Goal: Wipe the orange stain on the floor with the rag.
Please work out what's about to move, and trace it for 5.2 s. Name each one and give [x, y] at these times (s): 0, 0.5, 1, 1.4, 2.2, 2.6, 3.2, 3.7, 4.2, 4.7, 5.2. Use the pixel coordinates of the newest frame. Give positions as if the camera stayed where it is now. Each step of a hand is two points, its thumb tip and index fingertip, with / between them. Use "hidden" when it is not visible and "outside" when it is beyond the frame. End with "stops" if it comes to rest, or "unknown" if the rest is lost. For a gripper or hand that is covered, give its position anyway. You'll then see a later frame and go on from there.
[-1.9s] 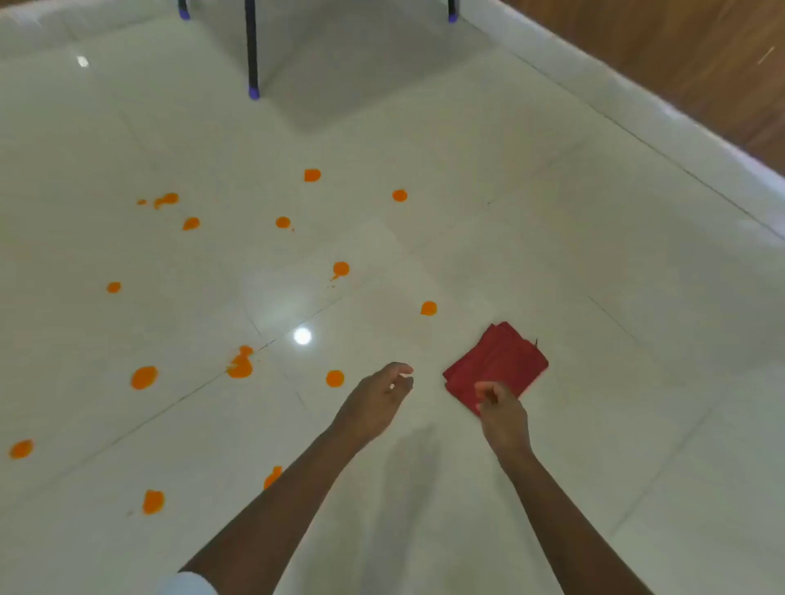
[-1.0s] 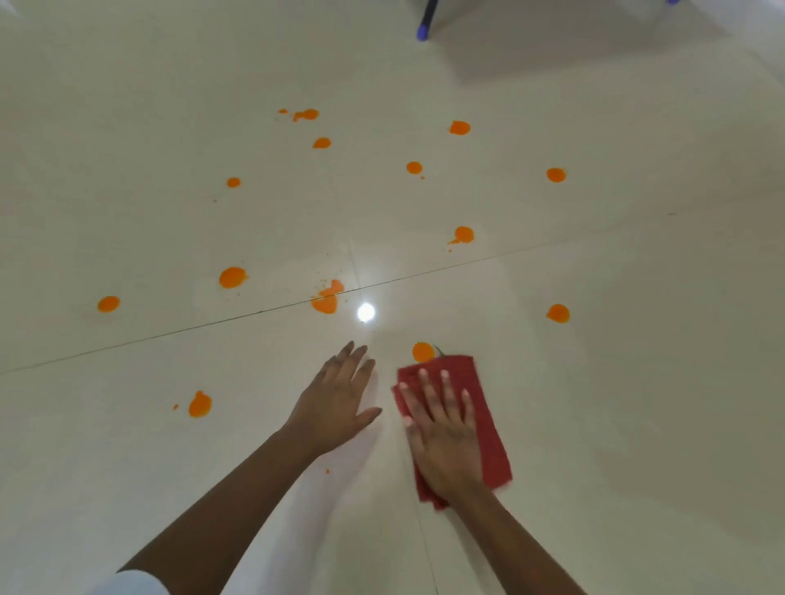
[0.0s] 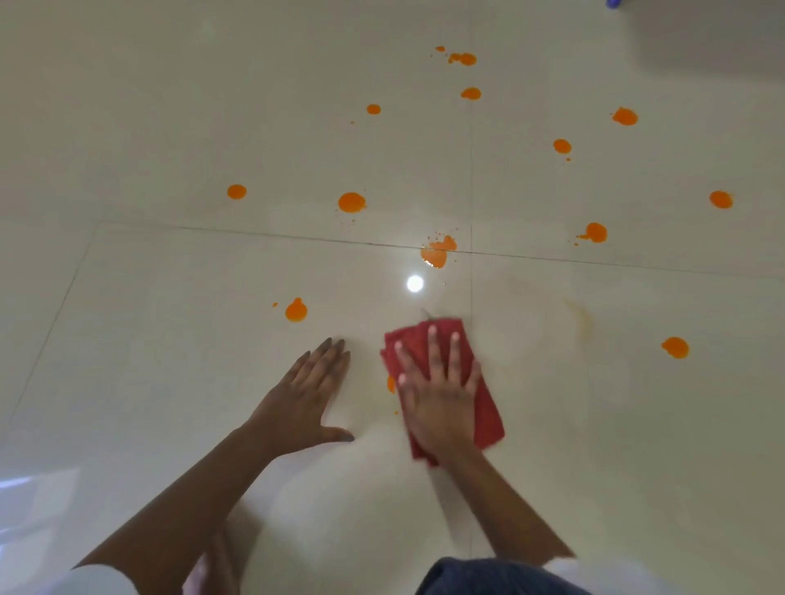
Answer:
red rag: [442, 390] [422, 357] [463, 359] [518, 338] [417, 377] [330, 359] [366, 324] [285, 369] [249, 335] [291, 363] [345, 321]
left hand: [360, 434]/[344, 353] [333, 440]/[312, 359] [342, 438]/[321, 358] [399, 413]/[387, 330] [357, 421]/[333, 346] [287, 414]/[256, 343] [261, 413]/[223, 342] [231, 409]/[173, 348] [236, 406]/[170, 341] [253, 435]/[203, 360] [282, 381]/[241, 313]
right hand: [404, 378]/[402, 342] [388, 346]/[387, 314] [430, 343]/[436, 311] [489, 320]/[498, 289] [381, 371]/[375, 337] [296, 364]/[280, 334] [338, 310]/[342, 283] [256, 376]/[251, 343] [216, 346]/[206, 318] [260, 369]/[247, 337] [310, 318]/[307, 285]

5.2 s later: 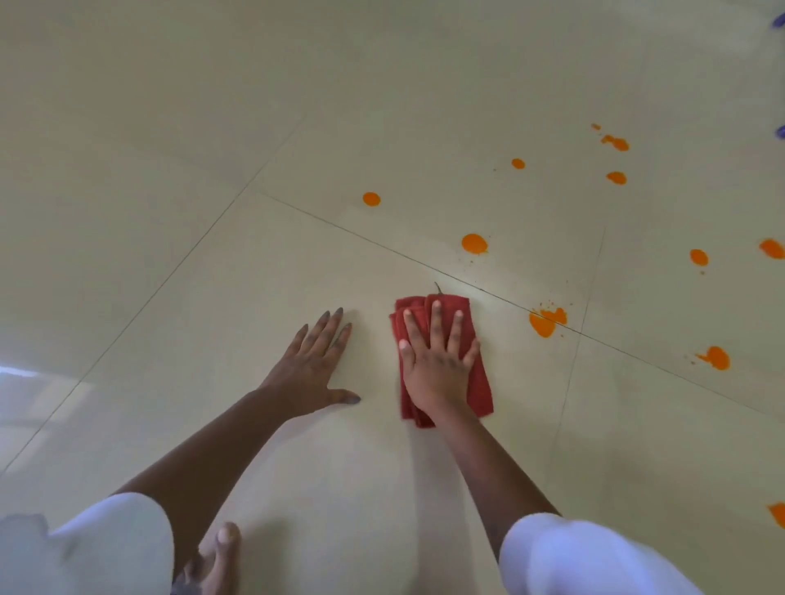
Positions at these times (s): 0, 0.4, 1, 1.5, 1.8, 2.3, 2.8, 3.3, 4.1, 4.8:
red rag: [442, 359] [434, 331] [373, 312] [404, 226] [391, 183] [416, 177] [404, 237] [471, 254] [458, 261] [536, 360]
left hand: [362, 395]/[345, 317] [349, 324]/[360, 254] [316, 286]/[305, 216] [324, 259]/[307, 187] [329, 253]/[309, 177] [333, 243]/[310, 170] [346, 259]/[337, 187] [406, 295]/[408, 214] [417, 292]/[416, 212] [446, 338]/[471, 260]
right hand: [405, 343]/[411, 310] [411, 320]/[400, 287] [340, 312]/[333, 276] [382, 208]/[393, 188] [367, 172]/[368, 151] [397, 166]/[404, 145] [380, 223]/[389, 198] [445, 237]/[453, 215] [430, 241]/[438, 221] [516, 328]/[544, 311]

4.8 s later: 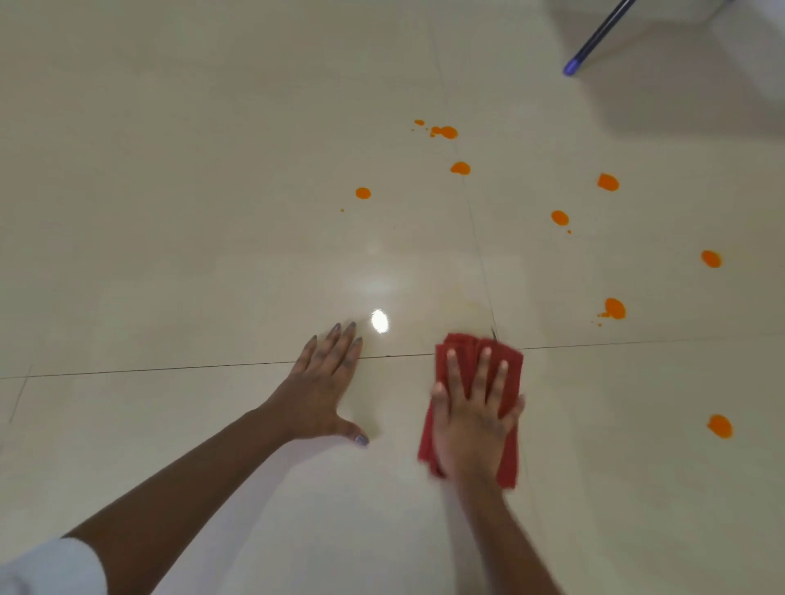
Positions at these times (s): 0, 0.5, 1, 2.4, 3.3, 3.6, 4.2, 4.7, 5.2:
red rag: [473, 410] [522, 437] [485, 464] [456, 440] [508, 345] [495, 255] [403, 270] [367, 260] [357, 240]
left hand: [375, 440]/[361, 332] [382, 444]/[367, 334] [381, 443]/[368, 336] [395, 448]/[388, 363] [445, 349]/[430, 288] [419, 336]/[396, 271] [362, 294]/[324, 248] [317, 294]/[267, 249] [263, 278]/[204, 246]
right hand: [439, 384]/[457, 349] [490, 403]/[503, 373] [450, 432]/[473, 402] [419, 417]/[431, 381] [472, 330]/[487, 297] [463, 243]/[470, 217] [377, 268]/[368, 244] [338, 256]/[326, 240] [331, 241]/[319, 226]

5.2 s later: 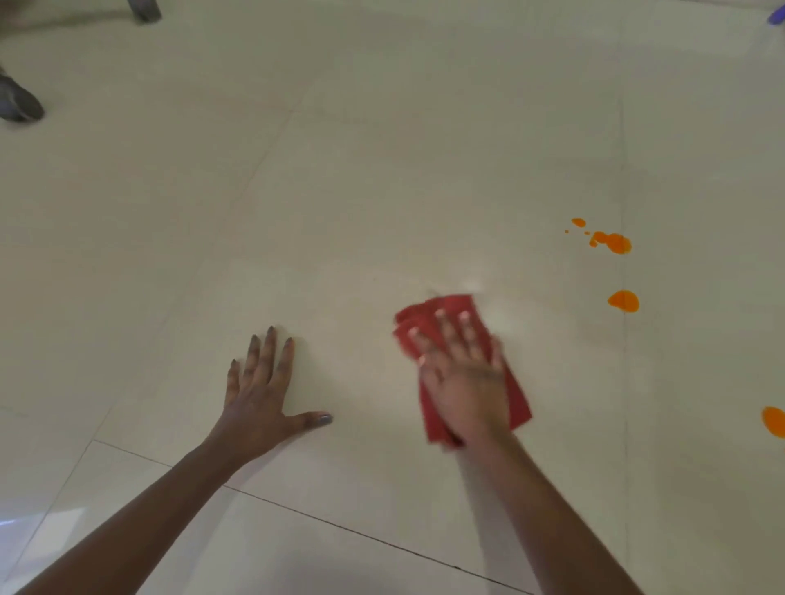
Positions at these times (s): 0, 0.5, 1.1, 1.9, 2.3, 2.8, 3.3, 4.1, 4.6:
red rag: [460, 369] [442, 293] [416, 316] [636, 493] [664, 564] [677, 569] outside outside outside
left hand: [334, 416]/[290, 333] [329, 412]/[280, 332] [322, 416]/[283, 333] [496, 578]/[485, 456] [539, 578]/[534, 478] [601, 564]/[609, 472] outside/[697, 500] outside/[699, 499] outside/[770, 568]
right hand: [428, 363]/[418, 336] [415, 285]/[407, 262] [388, 305]/[376, 279] [590, 481]/[606, 435] [711, 581]/[700, 523] [655, 519]/[682, 476] outside outside outside

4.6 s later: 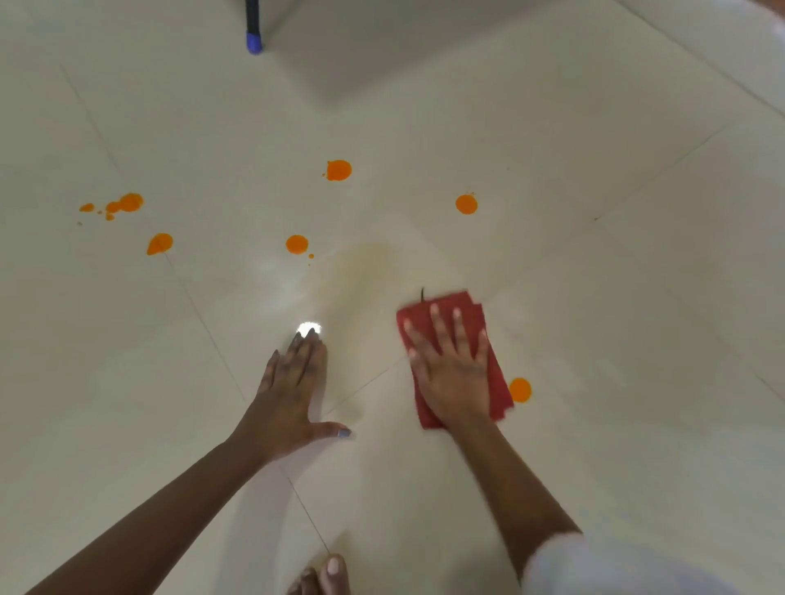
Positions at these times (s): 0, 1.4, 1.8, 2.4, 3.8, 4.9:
red rag: [454, 359] [569, 369] [577, 352] [479, 334] [447, 295] [576, 216]
left hand: [353, 431]/[318, 339] [417, 406]/[396, 324] [423, 366]/[410, 287] [423, 316]/[409, 242] [419, 286]/[393, 217] [486, 244]/[458, 185]
right hand: [414, 352]/[409, 319] [528, 350]/[531, 319] [541, 329]/[545, 301] [444, 312]/[449, 284] [411, 284]/[407, 255] [546, 191]/[554, 170]

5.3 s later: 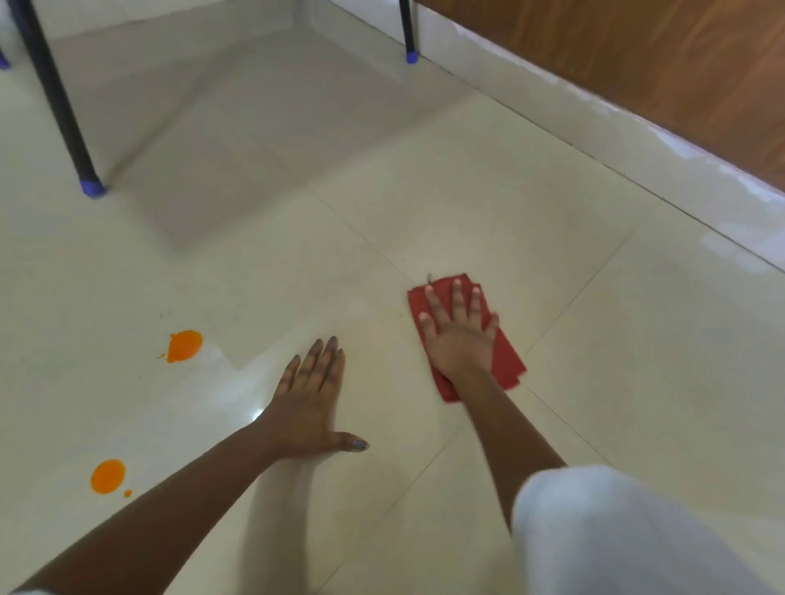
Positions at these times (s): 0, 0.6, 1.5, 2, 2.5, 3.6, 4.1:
red rag: [464, 337] [442, 324] [440, 305] [427, 227] [489, 242] [538, 332] [379, 335]
left hand: [372, 441]/[338, 344] [384, 396]/[323, 315] [397, 352]/[341, 289] [401, 325]/[342, 263] [402, 325]/[346, 263] [434, 349]/[382, 285] [344, 411]/[298, 355]
right hand: [423, 315]/[429, 286] [404, 314]/[405, 282] [405, 291]/[405, 262] [398, 211]/[403, 190] [464, 220]/[471, 201] [504, 308]/[513, 280] [338, 329]/[332, 297]

